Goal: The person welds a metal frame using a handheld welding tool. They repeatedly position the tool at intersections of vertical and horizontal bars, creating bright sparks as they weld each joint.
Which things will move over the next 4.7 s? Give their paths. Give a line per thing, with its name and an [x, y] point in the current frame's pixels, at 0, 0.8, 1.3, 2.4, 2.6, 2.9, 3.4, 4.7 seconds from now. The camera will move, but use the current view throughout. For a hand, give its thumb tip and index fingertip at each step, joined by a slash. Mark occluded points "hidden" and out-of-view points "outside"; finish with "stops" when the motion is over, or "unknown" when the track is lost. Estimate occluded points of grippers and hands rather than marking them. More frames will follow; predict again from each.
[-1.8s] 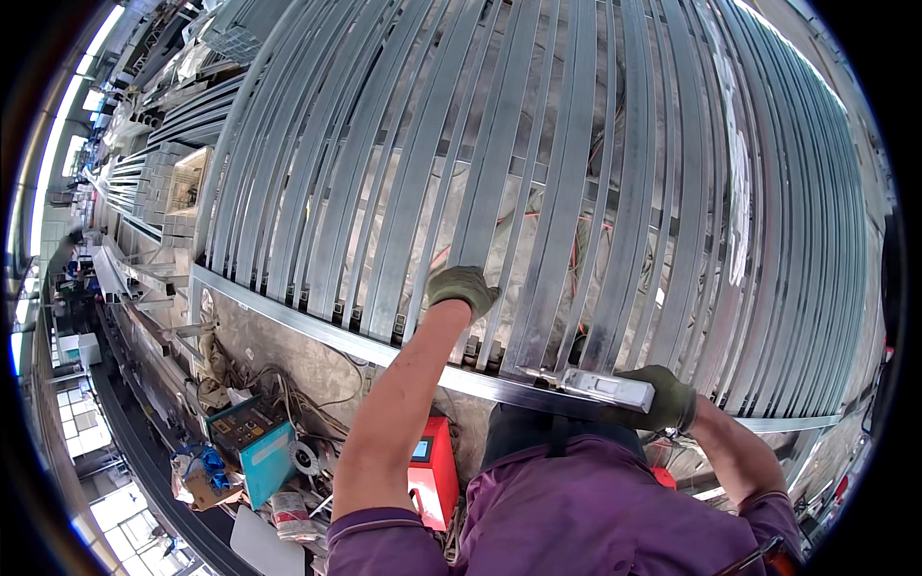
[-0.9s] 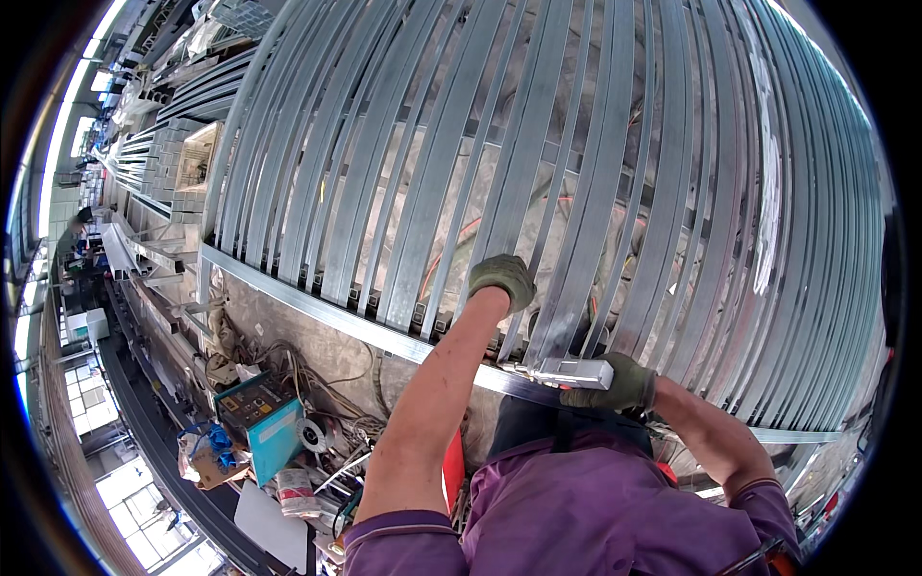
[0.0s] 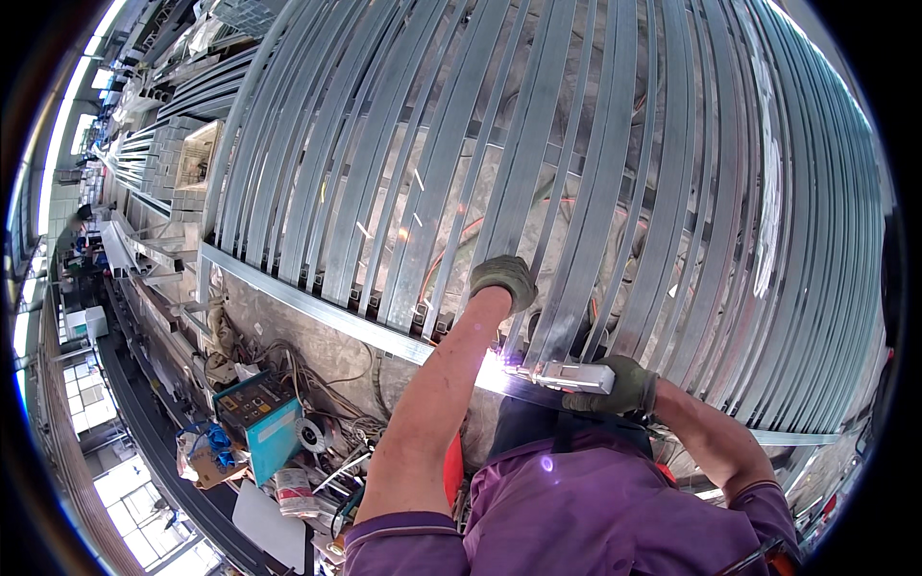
silver handheld welding gun: [576, 377] [581, 377] [585, 378] [621, 431] [621, 442] [609, 436] [560, 401] [522, 350]
left hand: [533, 286]/[514, 285] [534, 286]/[515, 284] [534, 283]/[515, 280] [512, 275]/[500, 262] [511, 269]/[512, 241] [521, 275]/[513, 254] [499, 274]/[474, 264] [504, 279]/[471, 270]
right hand: [569, 408]/[582, 395] [574, 407]/[576, 386] [577, 409]/[579, 386] [609, 452]/[618, 431] [611, 464]/[619, 443] [593, 460]/[602, 441] [551, 437]/[558, 405] [516, 385]/[517, 363]

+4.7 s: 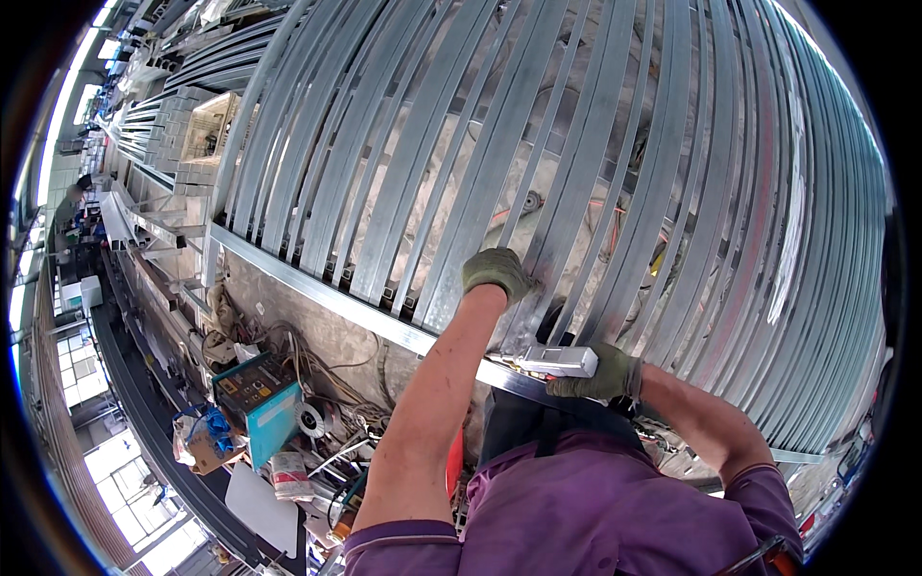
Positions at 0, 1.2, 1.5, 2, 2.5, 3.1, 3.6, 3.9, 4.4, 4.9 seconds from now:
silver handheld welding gun: [558, 360] [562, 366] [565, 366] [567, 366] stops
left hand: [541, 286]/[506, 274] [542, 286]/[507, 272] [543, 281]/[509, 272] [434, 293]/[422, 289] [431, 366]/[383, 350] [432, 356]/[379, 331] stops
right hand: [552, 395]/[549, 371] [554, 399]/[559, 378] [558, 400]/[563, 374] [562, 400]/[566, 373] [565, 402]/[568, 376] stops

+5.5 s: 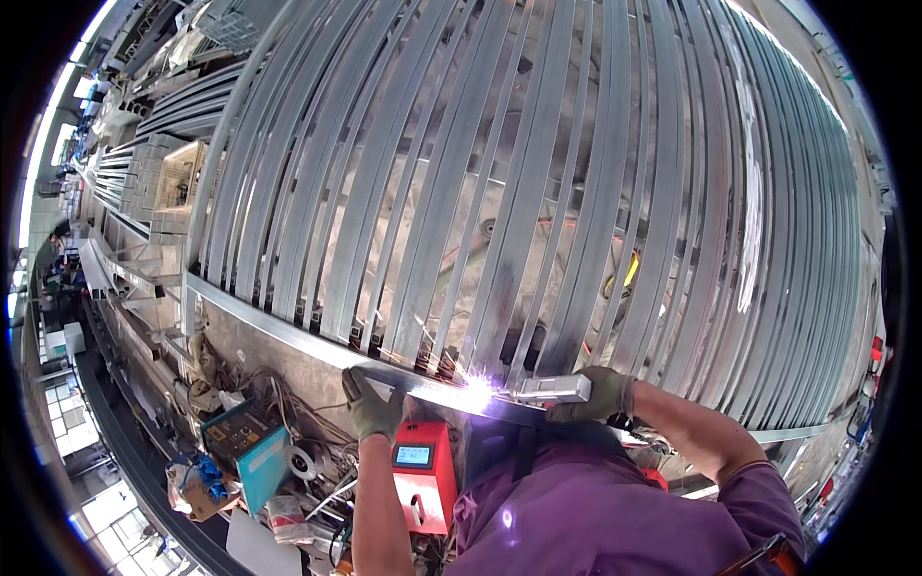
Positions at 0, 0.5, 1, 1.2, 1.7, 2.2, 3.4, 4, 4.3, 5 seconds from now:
silver handheld welding gun: [552, 389] [559, 390] [563, 390] [564, 392] [574, 400] [536, 417] [506, 413] [507, 379] [502, 377] [499, 378]
left hand: [404, 388]/[349, 368] [403, 390]/[349, 367] [404, 388]/[349, 367] [404, 388]/[351, 367] [401, 360]/[377, 348] [480, 313]/[447, 300] [515, 318]/[445, 270] [465, 297]/[447, 282] [465, 297]/[450, 271] [467, 299]/[445, 288]
right hand: [552, 422]/[552, 402] [558, 422]/[562, 402] [563, 422]/[567, 404] [566, 425]/[571, 403] [566, 434]/[566, 403] [529, 444]/[531, 418] [506, 438]/[516, 415] [502, 416]/[514, 392] [495, 409]/[507, 391] [495, 409]/[504, 391]

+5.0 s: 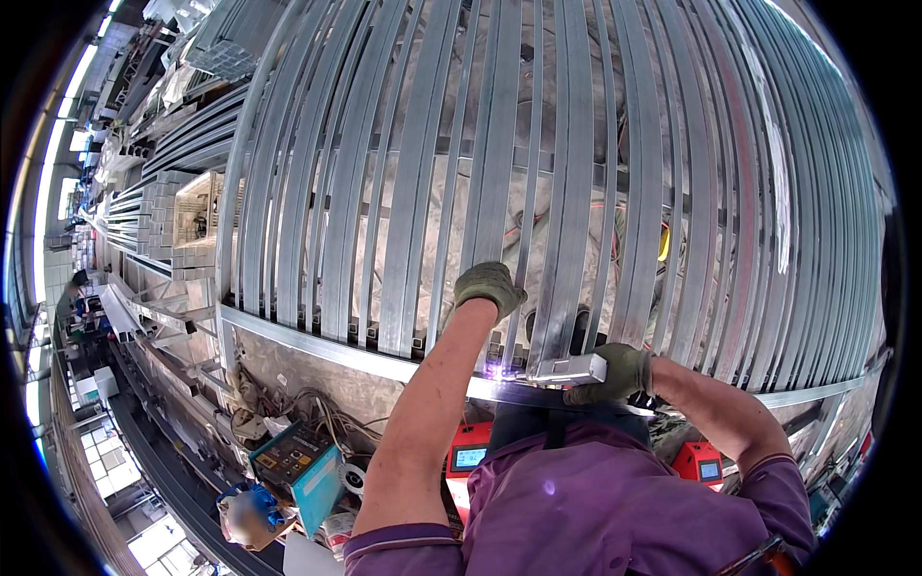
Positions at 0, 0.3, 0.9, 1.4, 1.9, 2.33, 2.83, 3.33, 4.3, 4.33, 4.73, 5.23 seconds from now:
silver handheld welding gun: [568, 370] [568, 373] [572, 372] [569, 373] [582, 378] [594, 378] [586, 365] [572, 358] [518, 362] stops
left hand: [524, 295]/[498, 287] [522, 297]/[498, 287] [525, 296]/[497, 290] [525, 295]/[495, 288] [527, 295]/[498, 288] [502, 278]/[476, 280] [494, 285]/[460, 283] [494, 291]/[455, 275] stops
right hand: [569, 402]/[573, 382] [569, 404]/[575, 383] [574, 406]/[577, 386] [572, 403]/[573, 382] [583, 411]/[589, 392] [594, 413]/[594, 387] [583, 400]/[587, 379] [566, 394]/[568, 373] [514, 394]/[510, 371] [514, 394]/[512, 371] [516, 394]/[517, 374] [515, 396]/[519, 374]

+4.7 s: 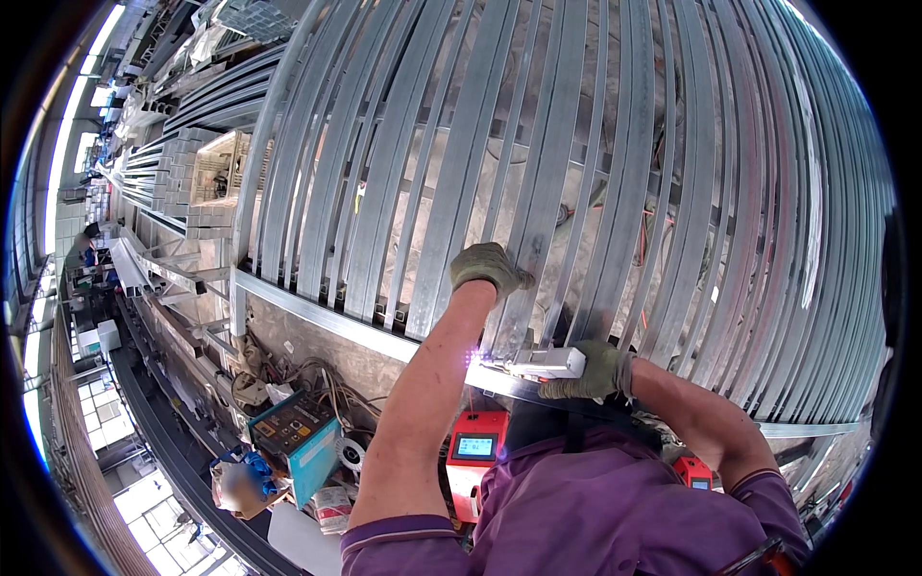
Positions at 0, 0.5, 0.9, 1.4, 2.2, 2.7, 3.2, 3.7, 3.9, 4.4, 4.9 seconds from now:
silver handheld welding gun: [549, 363] [551, 362] [554, 363] [555, 364] [561, 365] [564, 365] [569, 366] [572, 367] [574, 367] stops
right hand: [544, 395]/[544, 373] [544, 397]/[547, 373] [548, 398]/[549, 373] [551, 398]/[548, 368] [554, 400]/[556, 378] [559, 401]/[558, 376] [563, 402]/[561, 376] [566, 402]/[569, 381] [567, 402]/[571, 383] [571, 402]/[574, 382] [575, 403]/[575, 379]

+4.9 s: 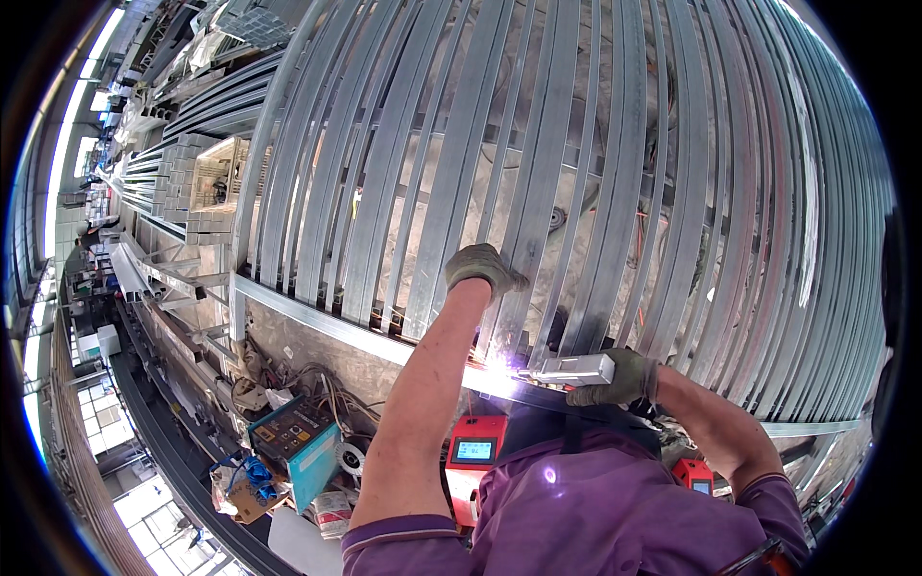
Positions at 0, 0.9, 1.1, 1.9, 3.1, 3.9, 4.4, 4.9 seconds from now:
silver handheld welding gun: [576, 370] [582, 372] [584, 371] [614, 368] [520, 354] [522, 354] stops
left hand: [528, 288]/[489, 269] [527, 288]/[487, 269] [527, 288]/[489, 268] [526, 277]/[490, 269] [484, 278]/[463, 282] stops
right hand: [571, 404]/[571, 381] [577, 406]/[576, 381] [580, 406]/[580, 384] [607, 406]/[604, 379] [514, 386]/[517, 366] [518, 389]/[516, 366] stops

